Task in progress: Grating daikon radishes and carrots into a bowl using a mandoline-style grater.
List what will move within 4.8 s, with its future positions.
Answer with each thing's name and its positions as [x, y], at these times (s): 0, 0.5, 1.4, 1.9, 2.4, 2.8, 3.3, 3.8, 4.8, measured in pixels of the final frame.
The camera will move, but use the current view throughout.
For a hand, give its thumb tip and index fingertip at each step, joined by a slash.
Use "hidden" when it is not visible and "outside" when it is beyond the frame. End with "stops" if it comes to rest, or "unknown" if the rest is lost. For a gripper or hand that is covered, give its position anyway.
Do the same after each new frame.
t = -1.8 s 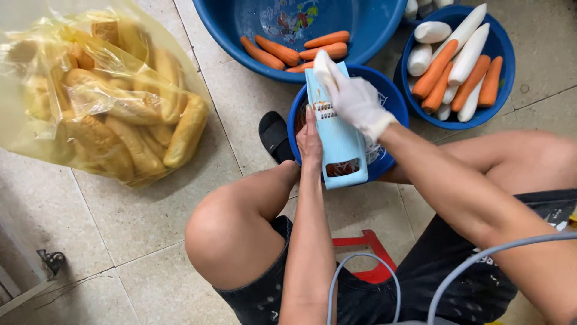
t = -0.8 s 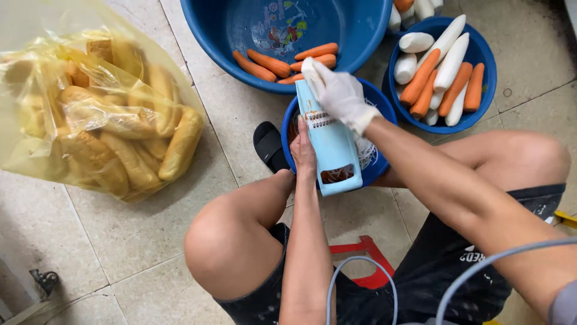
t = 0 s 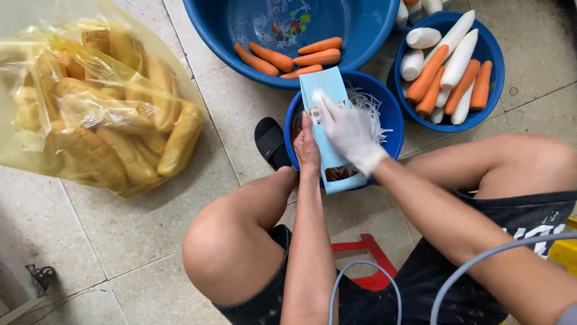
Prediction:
small peeled daikon piece: [323, 106] [320, 87] [327, 98] [334, 135] [335, 133] [334, 108] [342, 133] [346, 124] [345, 133]
right hand: [322, 114]/[318, 100] [320, 93]/[318, 84] [325, 100]/[321, 92] [338, 141]/[339, 135] [332, 124]/[337, 125] [330, 101]/[336, 105] [337, 121]/[343, 125] [339, 123]/[345, 113] [347, 136]/[350, 134]

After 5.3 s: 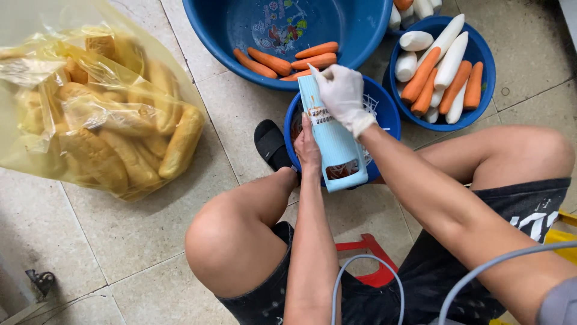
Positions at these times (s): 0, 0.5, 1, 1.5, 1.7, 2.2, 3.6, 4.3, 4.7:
small peeled daikon piece: [316, 73] [321, 71] [345, 131] [337, 124] [315, 67] [319, 74] [341, 126] [345, 111] [340, 108]
right hand: [319, 80]/[326, 93] [324, 70]/[332, 79] [340, 132]/[345, 127] [329, 120]/[334, 119] [323, 82]/[328, 89] [324, 90]/[326, 93] [337, 125]/[342, 129] [338, 112]/[343, 108] [338, 114]/[342, 110]

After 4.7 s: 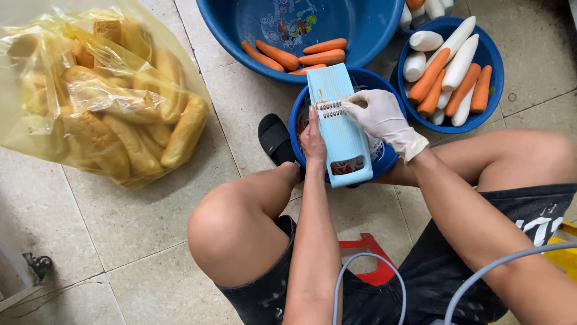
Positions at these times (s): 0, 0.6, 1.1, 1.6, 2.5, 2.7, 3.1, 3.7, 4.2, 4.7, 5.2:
light blue mandoline grater: [339, 125] [338, 125] [340, 123] [340, 124] [341, 124] [344, 118] [386, 20] outside [391, 8] [486, 73] [484, 110]
dark blue plastic bucket: [349, 124] [349, 124] [349, 124] [349, 124] [349, 124] [349, 124] [349, 124] [349, 124] [349, 124] [349, 124] [332, 140]
small peeled daikon piece: [347, 103] [345, 118] [344, 113] [344, 118] [374, 104] hidden hidden hidden hidden hidden hidden
shredded daikon and carrot pile: [372, 144] [372, 144] [372, 144] [372, 144] [372, 144] [372, 144] [372, 144] [372, 144] [372, 144] [372, 144] [333, 142]
left hand: [311, 111]/[330, 116] [312, 111]/[330, 117] [314, 111]/[332, 119] [315, 110]/[332, 117] [312, 102]/[324, 115] [312, 92]/[329, 105] [343, 46]/[306, 69] outside [334, 1]/outside [323, 49]/[302, 40] [286, 137]/[270, 148]
right hand: [345, 109]/[350, 105] [344, 120]/[345, 116] [343, 117]/[348, 113] [345, 118]/[344, 116] [387, 110]/[380, 103] [392, 112]/[379, 112] [397, 57]/[402, 28] outside [420, 6]/[411, 5] [511, 87]/[500, 82] [490, 92]/[489, 83]

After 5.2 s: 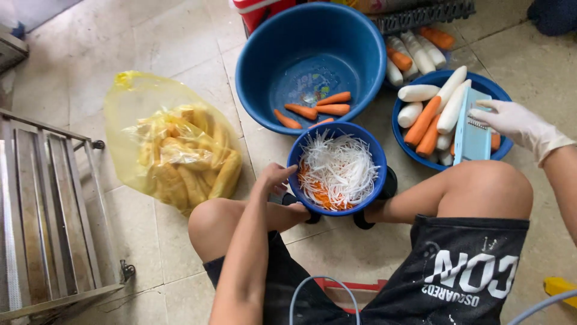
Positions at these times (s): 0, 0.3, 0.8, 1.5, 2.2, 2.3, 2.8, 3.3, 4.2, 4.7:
light blue mandoline grater: [474, 134] [486, 133] stops
dark blue plastic bucket: [337, 169] [331, 169] [341, 185] [369, 133] [292, 77] [292, 75] [302, 59] [310, 34] [307, 140] [332, 225]
large blue plastic basin: [311, 69] [311, 69] [311, 69] [309, 74] [336, 106] [336, 106] [336, 106] [336, 106] [336, 106] [324, 104]
shredded daikon and carrot pile: [337, 171] [327, 170] [338, 181] [358, 107] [348, 89] [347, 87] [344, 81] [329, 97] stops
left hand: [297, 167]/[289, 177] [298, 169]/[293, 185] [298, 186]/[300, 184] [300, 132]/[302, 136] [240, 116]/[257, 106] [231, 99]/[246, 91] [269, 25]/[254, 44] [241, 8]/[236, 12] [281, 191]/[265, 175] [289, 257]/[284, 246]
right hand: [473, 117]/[480, 109] [336, 199]/[330, 172] [337, 215]/[323, 194] [364, 154]/[351, 130] [326, 47]/[325, 50] [333, 55]/[330, 57] [343, 101]/[347, 85] [368, 42]/[353, 46] [337, 198]/[317, 197] [372, 146]/[399, 141]

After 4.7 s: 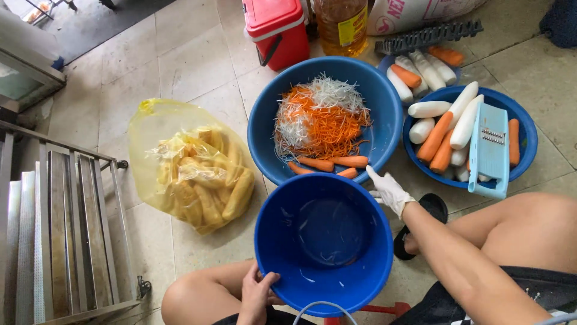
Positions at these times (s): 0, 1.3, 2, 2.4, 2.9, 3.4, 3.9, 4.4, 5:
light blue mandoline grater: [490, 150] [490, 150] [508, 155] [511, 84] [321, 196] [330, 204] [332, 206] [328, 205] [338, 208]
dark blue plastic bucket: [323, 244] [345, 222] [355, 209] [342, 199] [346, 204] stops
large blue plastic basin: [325, 125] [311, 107] stops
long peeled white daikon: [466, 123] [466, 123] [466, 123] [466, 123] [466, 123] [463, 129] [486, 121] [439, 146] [339, 220]
left hand: [277, 274]/[274, 262] [310, 199]/[293, 184] [312, 201]/[296, 188] [306, 189]/[296, 191] [304, 181]/[323, 185] [305, 184]/[319, 189] [306, 185]/[326, 193] [303, 186]/[330, 185] [309, 191]/[328, 198]
right hand: [372, 166]/[400, 162] [520, 95]/[515, 89] [478, 177]/[524, 167] [506, 123]/[542, 97] [300, 231]/[337, 194] [431, 134]/[437, 139] [470, 116]/[492, 121] [457, 125]/[439, 127] [335, 228]/[346, 218]

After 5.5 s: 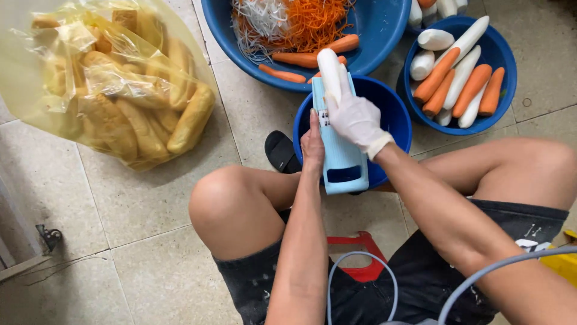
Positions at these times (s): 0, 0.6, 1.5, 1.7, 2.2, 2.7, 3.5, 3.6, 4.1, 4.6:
long peeled white daikon: [332, 79] [346, 141] [342, 153] [330, 86] [326, 69] [327, 69] [336, 118] [329, 71] [329, 66] [327, 76]
right hand: [334, 111]/[346, 86] [354, 158]/[341, 123] [347, 163]/[350, 125] [330, 115]/[343, 82] [327, 95]/[340, 63] [329, 89]/[336, 60] [337, 139]/[347, 103] [328, 94]/[340, 60] [326, 85]/[337, 53] [328, 102]/[339, 66]

